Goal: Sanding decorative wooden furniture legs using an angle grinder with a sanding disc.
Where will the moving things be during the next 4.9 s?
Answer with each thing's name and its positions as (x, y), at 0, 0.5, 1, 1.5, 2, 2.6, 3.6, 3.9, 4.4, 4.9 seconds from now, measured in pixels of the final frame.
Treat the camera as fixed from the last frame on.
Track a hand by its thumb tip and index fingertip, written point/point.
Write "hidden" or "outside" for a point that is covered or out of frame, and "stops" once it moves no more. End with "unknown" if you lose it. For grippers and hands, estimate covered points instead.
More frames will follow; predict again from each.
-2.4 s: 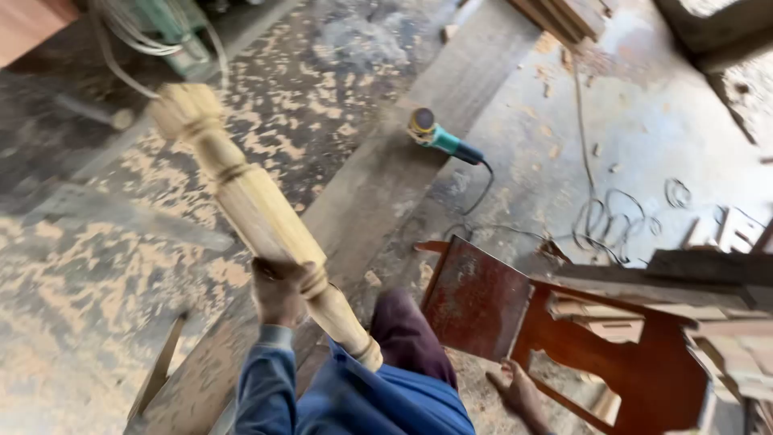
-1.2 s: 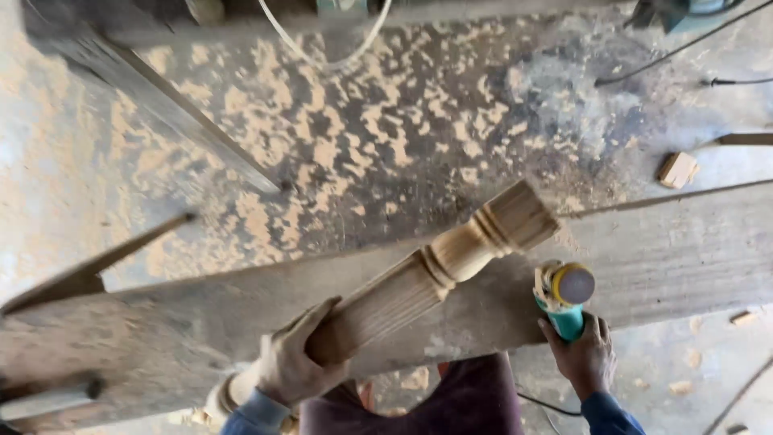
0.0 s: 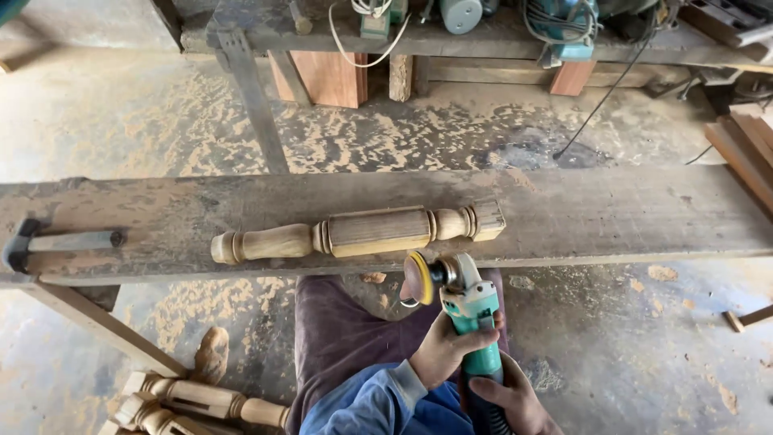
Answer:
teal angle grinder with sanding disc: (476, 332) (463, 298) (424, 268) (372, 274) (406, 262) (391, 262) (384, 268) (426, 263) (371, 260) (386, 245)
left hand: (491, 330)/(496, 309) (469, 286)/(482, 291) (469, 272)/(477, 274) (405, 280)/(413, 276) (446, 276)/(455, 278) (428, 268)/(436, 270) (414, 274)/(427, 275) (470, 264)/(479, 269) (387, 253)/(399, 256) (400, 235)/(413, 240)
right hand: (476, 381)/(463, 359) (478, 366)/(482, 330) (465, 342)/(474, 313) (408, 326)/(416, 307) (447, 325)/(459, 312) (426, 312)/(434, 305) (425, 322)/(436, 306) (469, 314)/(472, 316) (398, 297)/(405, 281) (405, 280)/(414, 268)

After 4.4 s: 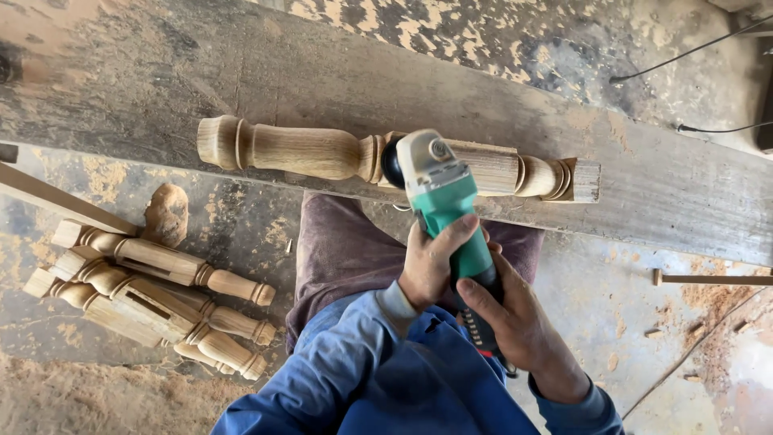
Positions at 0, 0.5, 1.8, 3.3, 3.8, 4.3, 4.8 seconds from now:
teal angle grinder with sanding disc: (454, 232) (475, 214) (463, 210) (541, 251) (489, 257) (490, 251) (482, 271)
left hand: (468, 219)/(474, 223) (488, 197)/(496, 205) (482, 196)/(489, 202) (565, 238)/(564, 240) (513, 254)/(515, 256) (502, 242)/(506, 243) (492, 253)/(505, 264)
right hand: (466, 281)/(462, 251) (481, 262)/(479, 237) (471, 259)/(466, 244) (538, 289)/(525, 287) (490, 305)/(485, 292) (488, 305)/(487, 287) (489, 320)/(491, 289)

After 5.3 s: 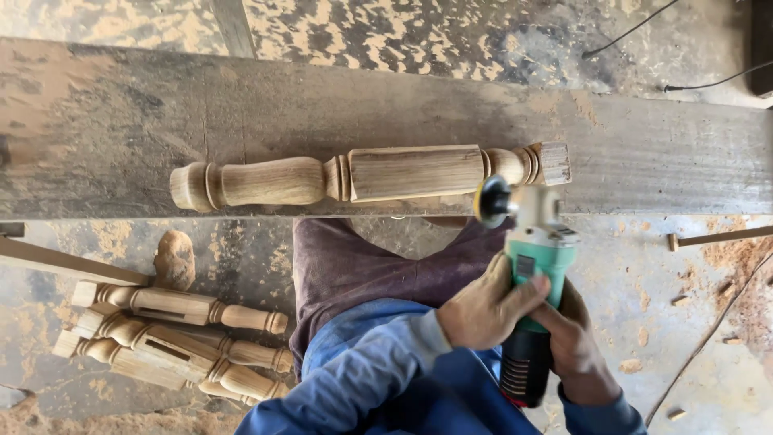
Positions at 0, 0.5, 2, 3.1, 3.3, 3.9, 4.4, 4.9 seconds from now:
turned wooden furniture leg: (372, 174) (377, 173) (421, 190) stops
teal angle grinder with sanding disc: (535, 284) (605, 306) (567, 227) (481, 242) (482, 223) (555, 194) (484, 224) (473, 232)
left hand: (536, 278)/(531, 251) (319, 224)/(293, 155) (383, 221)/(348, 188) stops
right hand: (533, 300)/(521, 268) (643, 320)/(582, 267) (554, 200)/(548, 210) (456, 233)/(464, 231) (456, 216)/(465, 217) (538, 165)/(532, 181) (456, 209)/(462, 211) (445, 223)/(453, 220)

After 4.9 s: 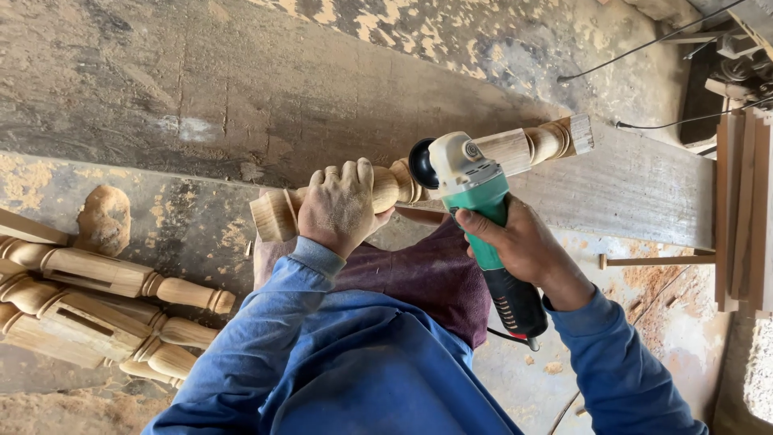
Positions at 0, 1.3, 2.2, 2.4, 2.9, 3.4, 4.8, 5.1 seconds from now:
teal angle grinder with sanding disc: (487, 227) (500, 261) (547, 210) (556, 206) (512, 218) (518, 213) (533, 245) (498, 246)
left hand: (391, 207)/(360, 167) (388, 205)/(356, 164) (388, 207)/(355, 169) (387, 208)/(355, 167) (387, 210)/(354, 171) (386, 205)/(355, 167) (381, 193)/(364, 144) (383, 195)/(364, 148)
right hand: (465, 214)/(464, 213) (483, 250)/(483, 246) (537, 186)/(525, 194) (552, 175)/(535, 187) (497, 198)/(490, 206) (500, 193)/(492, 201) (528, 221)/(513, 230) (486, 231)/(477, 232)

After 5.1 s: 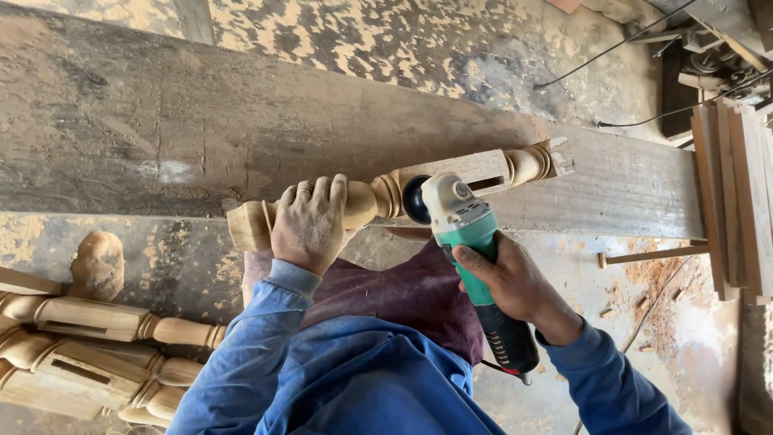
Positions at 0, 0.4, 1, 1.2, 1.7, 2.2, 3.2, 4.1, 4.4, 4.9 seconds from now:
turned wooden furniture leg: (405, 190) (405, 192) (405, 191) (404, 191) (407, 189) (408, 187) (413, 186) (422, 183) (413, 184) (413, 187)
teal angle grinder with sanding disc: (476, 263) (509, 251) (500, 225) (519, 220) (537, 216) (502, 225) (482, 263) (508, 229) (539, 213) (478, 229)
right hand: (461, 250)/(456, 251) (492, 233)/(486, 238) (484, 205)/(476, 214) (506, 198)/(498, 212) (528, 188)/(516, 202) (489, 200)/(479, 210) (464, 253)/(467, 254) (497, 208)/(491, 221) (527, 187)/(515, 199) (458, 210)/(458, 220)

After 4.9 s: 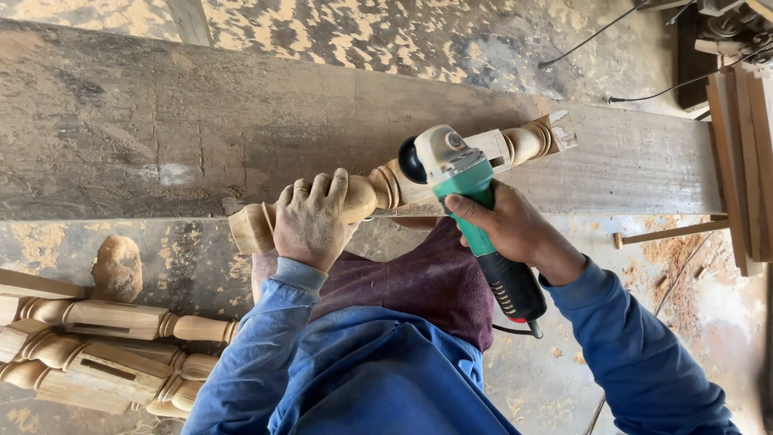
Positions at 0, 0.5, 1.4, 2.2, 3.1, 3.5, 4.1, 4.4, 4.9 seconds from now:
turned wooden furniture leg: (407, 179) (408, 173) (423, 177) (438, 177) stops
teal angle grinder with sanding disc: (475, 217) (541, 193) (544, 253) (472, 259) (494, 262) (488, 256) (531, 248) (511, 252) (467, 245)
left hand: (357, 217)/(340, 170) (353, 211)/(338, 168) (371, 224)/(349, 170) (485, 235)/(492, 240) (521, 247)/(515, 239) (509, 239)/(507, 239) (554, 227)/(550, 234) (534, 233)/(532, 239) (481, 223)/(485, 227)
right hand: (453, 200)/(456, 210) (530, 163)/(519, 178) (536, 227)/(527, 241) (529, 327)/(480, 323) (527, 314)/(484, 316) (520, 301)/(484, 312) (549, 289)/(510, 295) (535, 293)/(497, 304) (499, 286)/(466, 302)

